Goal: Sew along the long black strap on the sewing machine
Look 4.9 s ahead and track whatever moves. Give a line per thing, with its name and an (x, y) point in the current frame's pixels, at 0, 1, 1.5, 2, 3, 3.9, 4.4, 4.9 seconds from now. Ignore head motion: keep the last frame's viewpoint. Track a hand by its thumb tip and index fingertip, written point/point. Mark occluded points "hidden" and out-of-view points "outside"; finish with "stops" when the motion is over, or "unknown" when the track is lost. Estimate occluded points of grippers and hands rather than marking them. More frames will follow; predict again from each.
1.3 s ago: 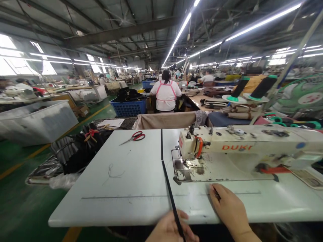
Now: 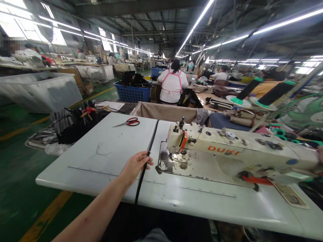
long black strap: (147, 159) (146, 158) (144, 158) (142, 158) (144, 158) (145, 161) (155, 162) (169, 168)
pink thread snips: hidden hidden hidden hidden (161, 164) (222, 159) stops
left hand: (150, 157)/(150, 154) (149, 155)/(148, 153) (147, 155)/(147, 153) (147, 158)/(146, 150) (146, 159)/(147, 152) (148, 160)/(150, 153) (156, 159)/(159, 154) (157, 151)/(158, 147)

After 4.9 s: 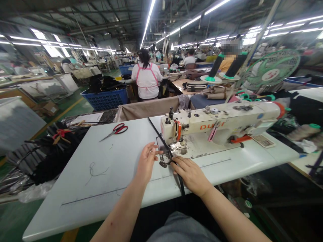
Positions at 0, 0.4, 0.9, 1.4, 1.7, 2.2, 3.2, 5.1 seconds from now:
long black strap: (172, 159) (171, 158) (172, 158) (173, 157) (176, 160) (175, 159) (171, 156) (171, 150)
left hand: (155, 148)/(155, 144) (167, 164)/(166, 150) (169, 162)/(167, 150) (167, 161)/(164, 149) (166, 163)/(161, 149) (166, 163)/(161, 149) (159, 154)/(161, 147) (152, 115)/(150, 117)
right hand: (174, 171)/(170, 165) (174, 169)/(171, 163) (174, 168)/(171, 162) (174, 171)/(172, 163) (176, 180)/(175, 170) (172, 172)/(171, 163) (172, 169)/(169, 162) (174, 167)/(170, 159)

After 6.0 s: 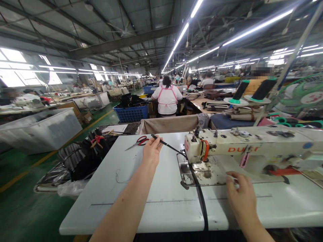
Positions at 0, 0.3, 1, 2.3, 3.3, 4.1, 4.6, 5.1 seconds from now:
long black strap: (188, 161) (170, 163) (157, 220) (154, 230) (155, 216) (152, 209) (152, 211) (153, 215)
pink thread snips: (245, 158) (231, 168) (194, 195) (162, 208) (166, 203) (164, 204) (164, 208) (162, 207)
left hand: (159, 136)/(157, 136) (148, 149)/(151, 149) (143, 199)/(145, 201) (155, 210)/(153, 220) (154, 210)/(153, 218) (155, 211)/(158, 213) (158, 214)/(155, 225) (158, 225)/(156, 230)

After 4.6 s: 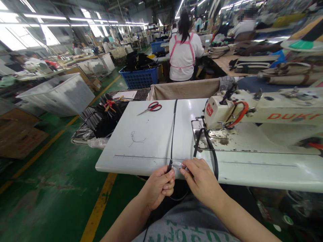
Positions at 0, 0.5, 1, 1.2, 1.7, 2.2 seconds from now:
long black strap: (170, 167) (171, 170) (168, 159) (205, 123) (215, 157) (219, 162)
pink thread snips: (180, 165) (178, 164) (239, 149) (254, 144) (265, 143) (265, 143)
left hand: (176, 170)/(172, 176) (175, 178)/(173, 180) (162, 143)/(158, 142) (163, 104)/(155, 91) (175, 156)/(179, 142) (190, 151)/(193, 141)
right hand: (182, 168)/(182, 170) (183, 165)/(181, 168) (241, 151)/(237, 150) (246, 155)/(247, 153) (218, 187)/(212, 194) (233, 201)/(229, 218)

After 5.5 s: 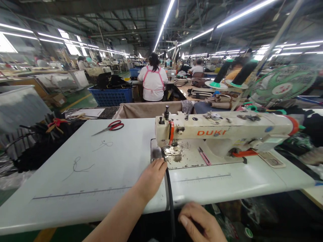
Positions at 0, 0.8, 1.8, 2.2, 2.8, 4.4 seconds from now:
right hand: (184, 209)/(183, 219) (206, 121)/(211, 114) (177, 221)/outside (174, 235)/(172, 240) (178, 235)/outside (175, 229)/(173, 229)

